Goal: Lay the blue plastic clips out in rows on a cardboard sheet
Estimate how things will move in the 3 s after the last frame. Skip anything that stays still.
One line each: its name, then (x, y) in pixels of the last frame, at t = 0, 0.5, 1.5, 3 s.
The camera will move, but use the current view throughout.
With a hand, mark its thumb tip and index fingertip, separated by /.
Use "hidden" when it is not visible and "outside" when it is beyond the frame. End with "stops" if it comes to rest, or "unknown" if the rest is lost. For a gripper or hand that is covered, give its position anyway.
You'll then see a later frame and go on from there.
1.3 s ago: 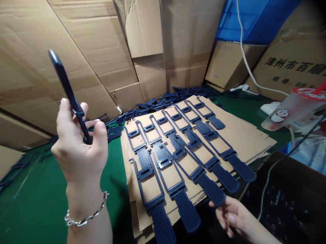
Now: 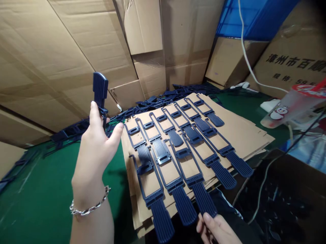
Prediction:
blue plastic clip: (102, 112) (102, 114) (103, 112) (190, 123)
blue plastic clip: (193, 176) (194, 174) (195, 170) (195, 170)
blue plastic clip: (209, 157) (209, 157) (210, 160) (217, 153)
left hand: (121, 127)/(94, 101) (123, 128)/(98, 103) (121, 125)/(96, 104) (172, 141)/(195, 129)

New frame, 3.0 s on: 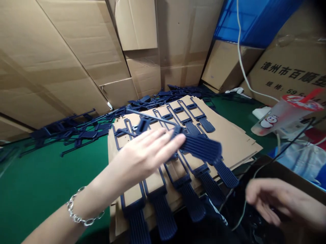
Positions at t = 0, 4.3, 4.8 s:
blue plastic clip: (176, 132) (233, 153) (233, 153)

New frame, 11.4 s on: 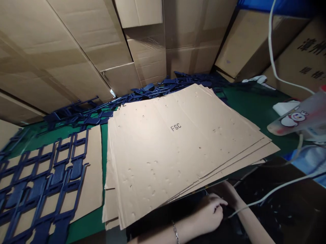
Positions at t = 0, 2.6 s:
right hand: (213, 182)/(210, 184) outside

